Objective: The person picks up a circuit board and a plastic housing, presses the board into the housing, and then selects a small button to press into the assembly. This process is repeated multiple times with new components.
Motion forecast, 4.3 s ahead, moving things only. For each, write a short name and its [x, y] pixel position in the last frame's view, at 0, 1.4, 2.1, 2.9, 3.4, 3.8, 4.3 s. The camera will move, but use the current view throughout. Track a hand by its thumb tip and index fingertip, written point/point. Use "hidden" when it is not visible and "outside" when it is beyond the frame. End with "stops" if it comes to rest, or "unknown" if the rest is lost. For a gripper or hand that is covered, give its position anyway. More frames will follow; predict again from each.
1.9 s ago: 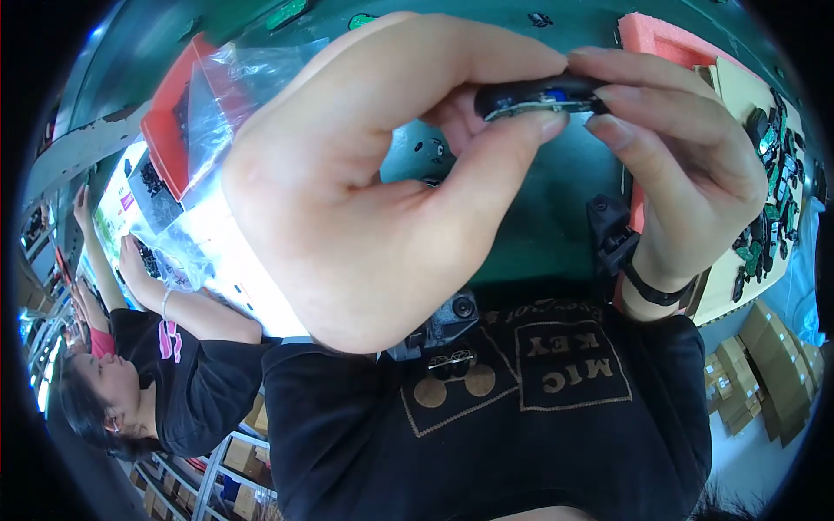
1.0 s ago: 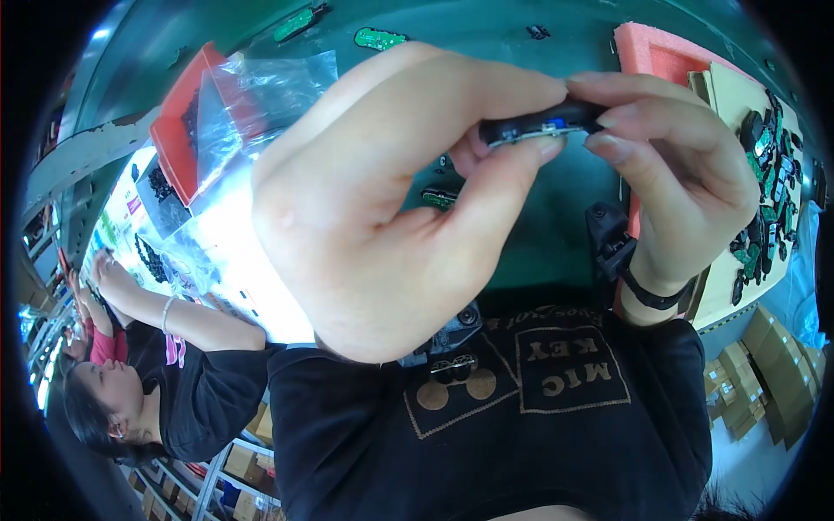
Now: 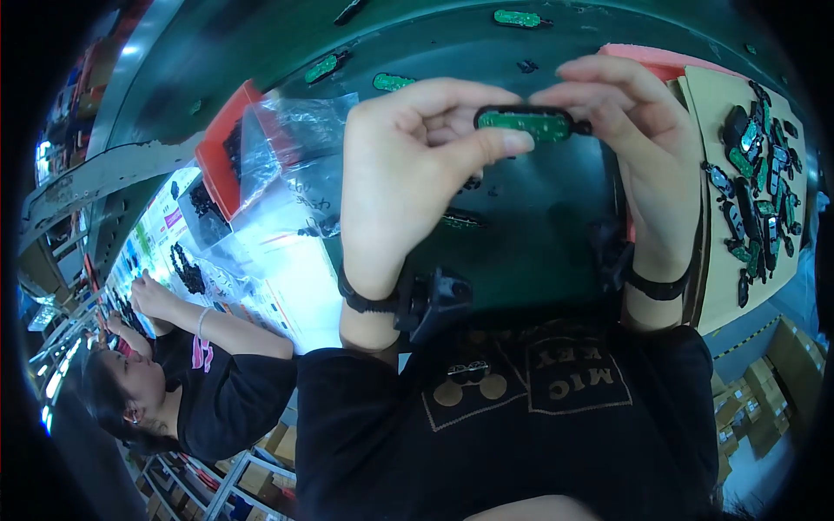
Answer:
green circuit board in black housing: [526, 124] hidden [263, 60] stops
green circuit board in black housing: hidden hidden [515, 116] [516, 146] [531, 124] hidden hidden
left hand: [516, 132]/[507, 99] [308, 39]/[286, 49] [504, 133]/[505, 92] [507, 169]/[510, 120] [524, 139]/[521, 94] outside outside
right hand: [586, 112]/[570, 67] [523, 142]/[523, 137] [571, 120]/[565, 100] [579, 149]/[580, 121] [596, 119]/[582, 73] [535, 102]/[526, 88] [510, 136]/[512, 130]

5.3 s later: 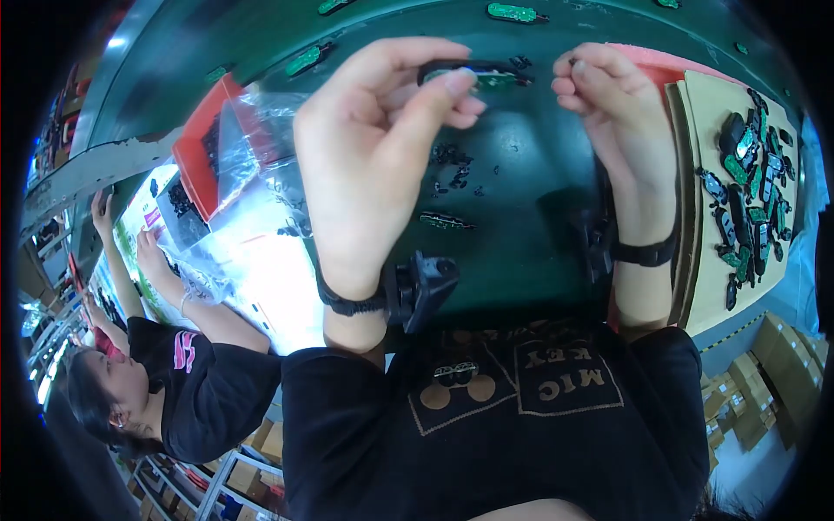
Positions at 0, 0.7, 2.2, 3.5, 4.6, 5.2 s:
green circuit board in black housing: [477, 74] [515, 127] hidden [293, 45] hidden hidden
green circuit board in black housing: hidden hidden hidden [525, 136] [538, 162] hidden
left hand: [455, 79]/[456, 45] [485, 135]/[476, 91] outside [504, 148]/[501, 103] [520, 172]/[522, 121] outside
right hand: [583, 66]/[572, 57] [572, 136]/[577, 115] [501, 163]/[497, 156] [573, 146]/[575, 129] [590, 192]/[589, 118] [506, 126]/[499, 97]

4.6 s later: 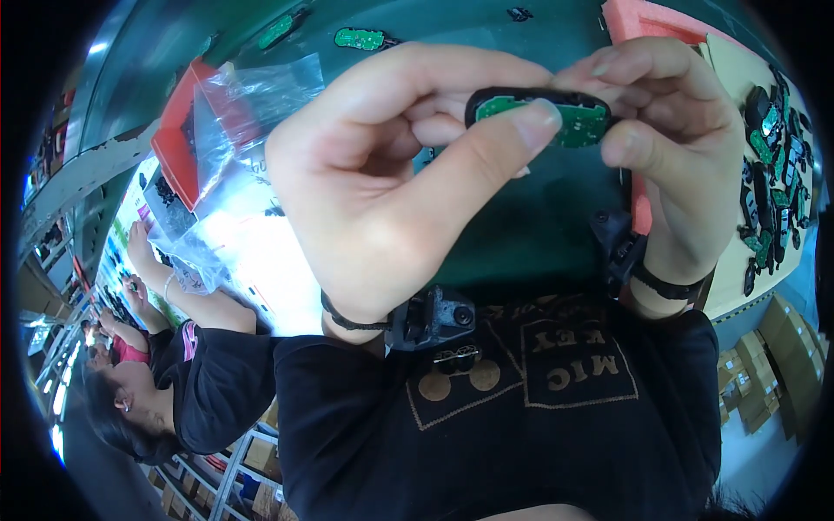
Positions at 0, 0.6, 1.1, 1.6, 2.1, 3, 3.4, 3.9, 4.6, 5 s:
green circuit board in black housing: [542, 115] hidden hidden [233, 0] [233, 0] [233, 0] [233, 0] hidden hidden hidden
green circuit board in black housing: hidden hidden hidden hidden [411, 26] [501, 86] [518, 97] [510, 99] hidden hidden
small black button: hidden [447, 89] [452, 81] [497, 47] [557, 11] hidden hidden hidden hidden hidden
left hand: [520, 133]/[521, 70] outside outside outside [394, 32]/outside [471, 102]/[455, 42] [468, 119]/[460, 46] [489, 116]/[474, 54] outside outside
right hand: [609, 159]/[606, 69] [505, 82]/[496, 51] [466, 74]/[462, 64] [454, 78]/[455, 71] [577, 25]/[558, 11] [574, 98]/[573, 81] [577, 106]/[591, 77] [591, 109]/[592, 51] [458, 70]/[450, 53] [449, 79]/[447, 72]

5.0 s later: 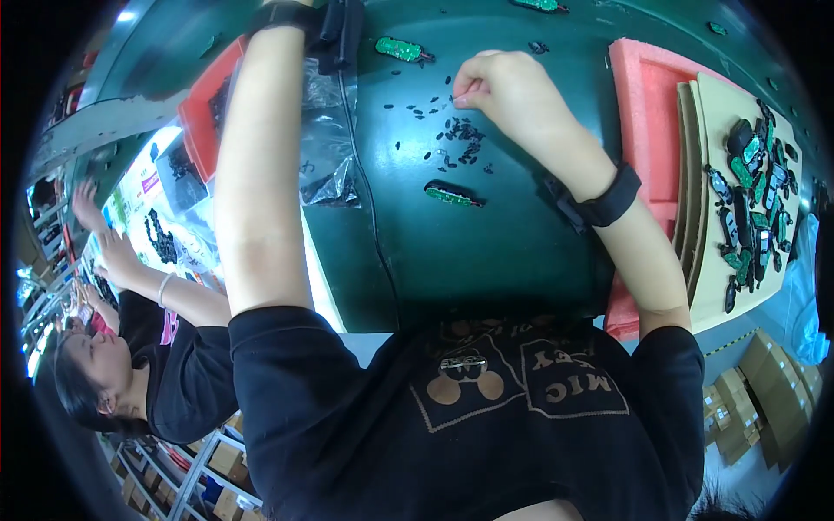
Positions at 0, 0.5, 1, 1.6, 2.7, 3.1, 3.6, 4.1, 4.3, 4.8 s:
green circuit board in black housing: hidden hidden [497, 54] [525, 106] [260, 41] [210, 45] [210, 45] [210, 45] [210, 45] hidden
green circuit board in black housing: [403, 49] [403, 49] [403, 49] [403, 49] [403, 49] [403, 49] [398, 55] [366, 47] [354, 51] [421, 85]
small black button: [453, 100] [504, 80] [581, 59] hidden hidden hidden hidden hidden hidden hidden
left hand: outside outside [473, 59]/[476, 37] [504, 114]/[502, 68] outside outside [388, 59]/[381, 41] [365, 57]/[353, 46] [357, 52]/[346, 42] [448, 89]/[442, 50]
right hand: [460, 101]/[459, 95] [479, 73]/[473, 67] [589, 73]/[582, 56] [577, 112]/[579, 94] [539, 70]/[540, 29] [446, 82]/[447, 71] [448, 76]/[448, 70] [455, 81]/[459, 71] [452, 81]/[456, 73] [521, 67]/[518, 56]

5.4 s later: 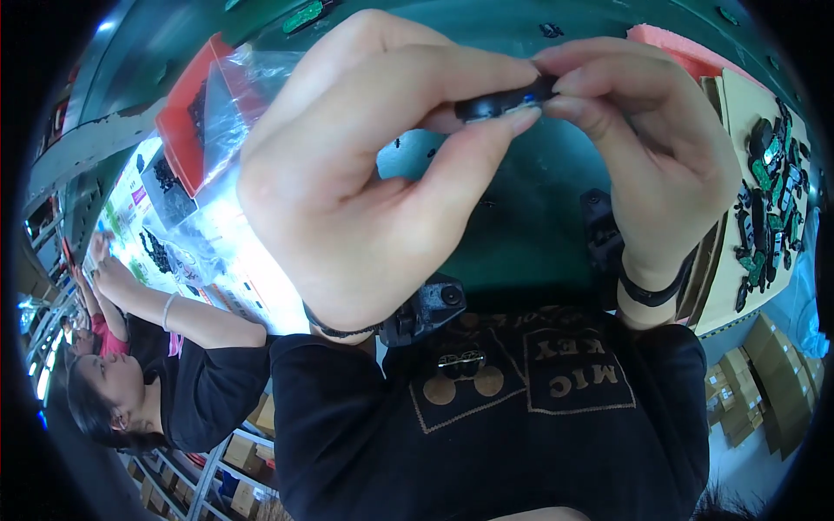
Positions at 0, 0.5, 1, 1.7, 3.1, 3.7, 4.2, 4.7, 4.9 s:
green circuit board in black housing: [508, 102] [556, 117] [482, 11] hidden outside stops
green circuit board in black housing: hidden hidden hidden hidden [547, 73] [620, 118] [653, 125] [646, 133] [647, 147]
small black button: hidden hidden hidden hidden [605, 96] [597, 118] hidden hidden hidden
left hand: [488, 128]/[492, 66] [499, 136]/[507, 76] outside outside [514, 82]/[519, 43] [534, 133]/[555, 79] [539, 144]/[565, 94] [541, 151]/[573, 121] [547, 156]/[576, 123]
right hand: [571, 95]/[574, 74] [596, 137]/[597, 79] [578, 66]/[564, 35] [557, 81]/[548, 65] [618, 108]/[627, 95] [617, 127]/[632, 104] [613, 132]/[631, 96] [620, 139]/[616, 112] [616, 139]/[619, 114]

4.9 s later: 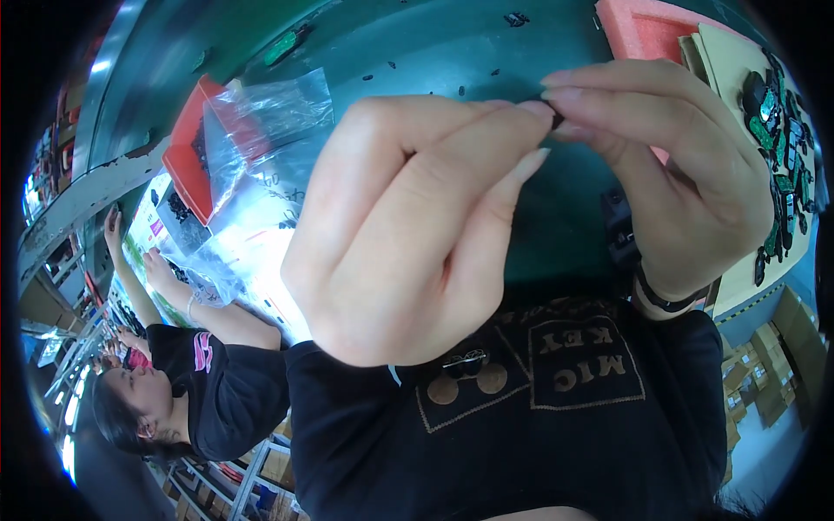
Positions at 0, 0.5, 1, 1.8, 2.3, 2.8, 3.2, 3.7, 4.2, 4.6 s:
green circuit board in black housing: [542, 112] [501, 101] outside hidden hidden hidden hidden [198, 51] stops
green circuit board in black housing: hidden hidden hidden hidden hidden outside [433, 48] [487, 81] [515, 95] [497, 89]
left hand: [500, 147]/[510, 108] [484, 104]/[476, 55] outside outside outside [368, 10]/outside [420, 58]/[417, 21] [471, 92]/[470, 45] [464, 109]/[460, 56] [479, 97]/[475, 52]
right hand: [575, 116]/[566, 88] [598, 105]/[583, 77] [545, 44]/[531, 26] [498, 66]/[497, 58] [511, 63]/[510, 57] [501, 60]/[501, 54] [566, 21]/[549, 13] [568, 66]/[561, 41] [571, 87]/[570, 62] [566, 90]/[566, 42]

